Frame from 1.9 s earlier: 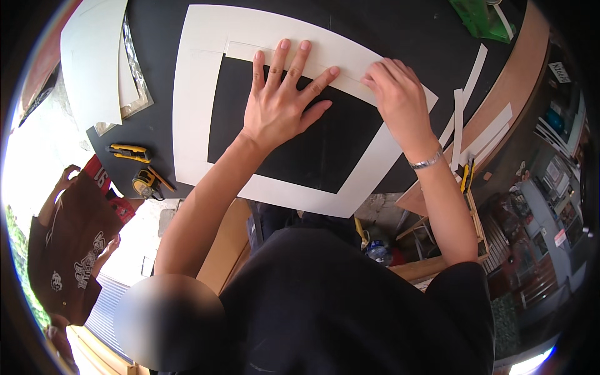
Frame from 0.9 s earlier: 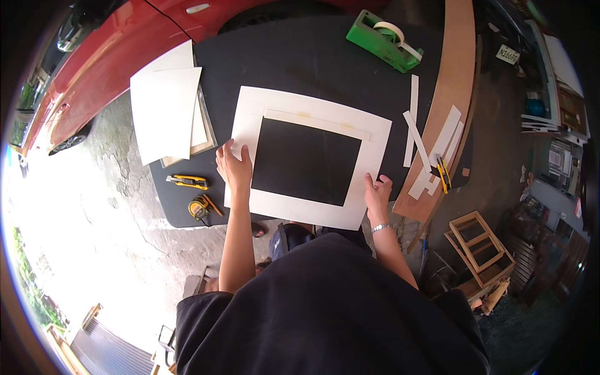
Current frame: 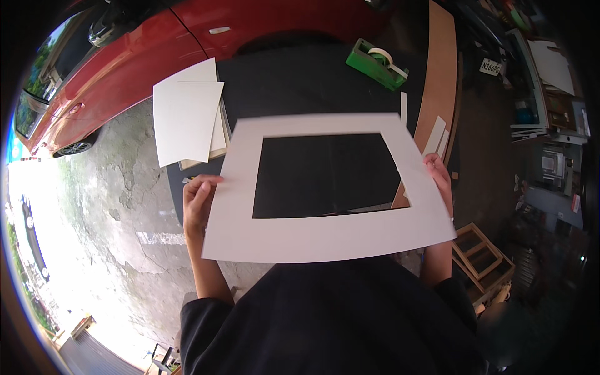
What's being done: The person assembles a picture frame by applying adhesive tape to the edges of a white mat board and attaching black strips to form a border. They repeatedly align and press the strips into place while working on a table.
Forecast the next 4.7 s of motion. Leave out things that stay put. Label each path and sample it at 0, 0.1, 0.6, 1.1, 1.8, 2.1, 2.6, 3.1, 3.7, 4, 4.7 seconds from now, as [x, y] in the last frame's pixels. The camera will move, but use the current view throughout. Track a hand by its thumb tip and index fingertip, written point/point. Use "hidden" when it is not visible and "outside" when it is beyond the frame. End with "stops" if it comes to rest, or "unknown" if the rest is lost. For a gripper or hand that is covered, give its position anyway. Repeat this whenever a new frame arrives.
white mat board with window: [323, 236] [328, 234] [325, 226] [368, 110] [358, 137] [360, 139] [361, 152] [302, 219] [311, 206] stops
black strip with white back: [404, 106] [404, 106] [404, 106] [404, 106] hidden hidden hidden hidden [339, 117] [336, 123] [314, 143]
green tape dispenser: [377, 65] [377, 65] [377, 65] [377, 65] [377, 65] [377, 65] [377, 65] [377, 65] [377, 65] [377, 65] [359, 74]
left hand: [215, 185]/[220, 180] [223, 184]/[225, 180] [224, 176]/[226, 164] [254, 182]/[275, 179] [286, 204]/[281, 180] [276, 180]/[263, 172] [243, 143]/[240, 141] [255, 133]/[255, 132] [305, 134]/[306, 125] [340, 132]/[339, 128] [311, 150]/[316, 138]
right hand: [431, 165]/[425, 162] [426, 162]/[424, 153] [429, 168]/[423, 157] [365, 205]/[365, 191] [358, 210]/[359, 212] [365, 174]/[378, 163] [362, 185]/[362, 187] [365, 141]/[368, 137] [357, 128]/[362, 126] [378, 106]/[379, 94] [371, 98]/[372, 102]

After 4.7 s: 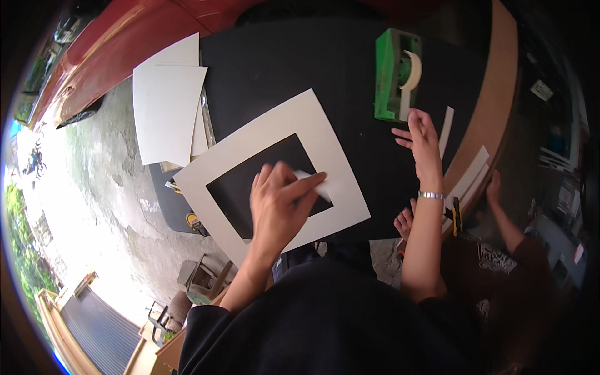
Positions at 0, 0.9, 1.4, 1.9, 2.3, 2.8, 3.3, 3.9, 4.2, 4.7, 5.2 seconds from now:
black strip with white back: [311, 183] [256, 232] [249, 259] [255, 255] [252, 241] [238, 281] [250, 278] [276, 279] [276, 283] [277, 279] [290, 256]
small piece of masking tape: hidden [329, 225] [291, 265] [289, 265] [296, 253] [283, 259] [289, 262] [308, 278] [306, 286] [305, 283] hidden
small piece of masking tape: hidden hidden hidden hidden hidden hidden [410, 106] [303, 233] [288, 242] [284, 240] hidden
left hand: [307, 189]/[316, 174] [282, 240]/[282, 223] [273, 266]/[275, 242] [275, 269]/[276, 251] [280, 257]/[280, 247] [238, 232]/[239, 225] [249, 238]/[250, 234] [280, 245]/[275, 225] [282, 255]/[276, 233] [282, 255]/[276, 235] [296, 248]/[293, 233]
right hand: [408, 113]/[407, 113] [328, 225]/[329, 207] [293, 263]/[299, 257] [288, 257]/[302, 251] [302, 262]/[309, 258] [419, 110]/[415, 107] [413, 110]/[408, 108] [304, 232]/[307, 225] [288, 241]/[296, 235] [281, 237]/[295, 232] [291, 238]/[299, 229]

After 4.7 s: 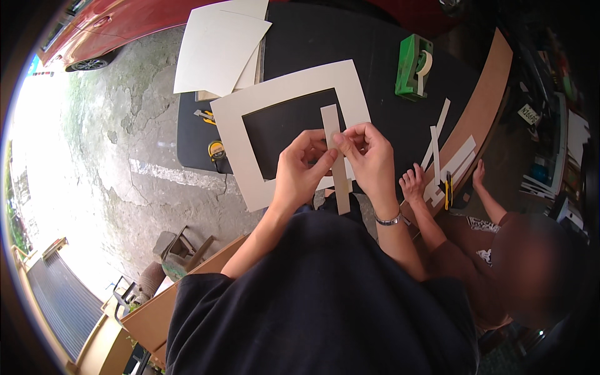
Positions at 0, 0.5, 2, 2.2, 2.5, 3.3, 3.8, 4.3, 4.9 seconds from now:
white mat board with window: [323, 183] [323, 183] [293, 81] [294, 83] [295, 85] [293, 88] stops
black strip with white back: [337, 160] [336, 166] [316, 122] [343, 136] [348, 139] [348, 135] stops
small piece of masking tape: [348, 186] hidden [331, 129] [347, 149] [353, 156] hidden hidden hidden hidden
small piece of masking tape: [337, 141] hidden [317, 113] [347, 126] hidden hidden hidden hidden hidden
left hand: [335, 151]/[330, 137] [334, 164]/[332, 153] [313, 121]/[311, 122] [337, 135]/[335, 137] [344, 137]/[342, 139] [351, 135]/[351, 138] [350, 133]/[353, 132] [347, 127]/[352, 127] [347, 126]/[351, 125]
right hand: [337, 135]/[345, 138] [332, 154]/[338, 150] [367, 130]/[371, 132] [376, 132]/[375, 133] [377, 135]/[377, 135] [361, 93]/[351, 93] [358, 90]/[345, 93] stops

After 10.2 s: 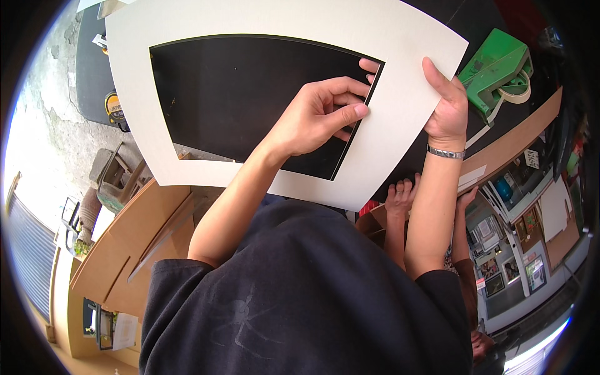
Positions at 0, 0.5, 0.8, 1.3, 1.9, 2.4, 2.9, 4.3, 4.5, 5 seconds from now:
white mat board with window: [277, 16] [275, 14] [276, 14] [276, 13] [277, 12] [277, 11] [278, 10] outside outside outside
black strip with white back: [359, 122] [359, 121] [359, 121] [359, 121] [360, 119] [361, 118] [362, 117] [356, 102] stops
left hand: [367, 107]/[372, 97] [368, 106]/[371, 96] [367, 106]/[371, 96] [370, 106]/[372, 93] [371, 105]/[374, 95] [371, 103]/[372, 91] [373, 102]/[375, 93] [371, 76]/[371, 69] [367, 76]/[366, 69] [368, 78]/[366, 72]

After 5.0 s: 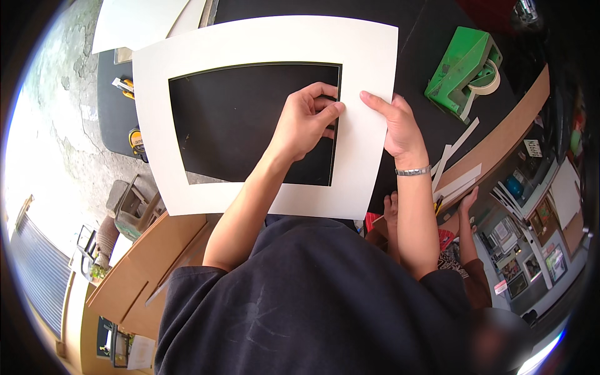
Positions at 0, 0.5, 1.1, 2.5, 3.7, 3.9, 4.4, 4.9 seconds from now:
white mat board with window: [260, 41] [254, 40] [247, 40] [287, 98] [270, 153] stops
black strip with white back: [336, 126] [336, 123] [333, 120] [405, 134] [360, 106] stops
left hand: [343, 103]/[343, 98] [343, 101]/[340, 97] [339, 95]/[337, 90] [68, 174]/[60, 172] [349, 142]/[366, 126] [350, 140]/[364, 125] [352, 136]/[365, 125] [334, 153]/[350, 136]
right hand: [364, 93]/[355, 89] [362, 92]/[352, 86] [354, 149]/[347, 137] [424, 164]/[425, 146] [387, 95]/[388, 102] [388, 92]/[390, 99] [369, 134]/[371, 138] [353, 163]/[357, 155]

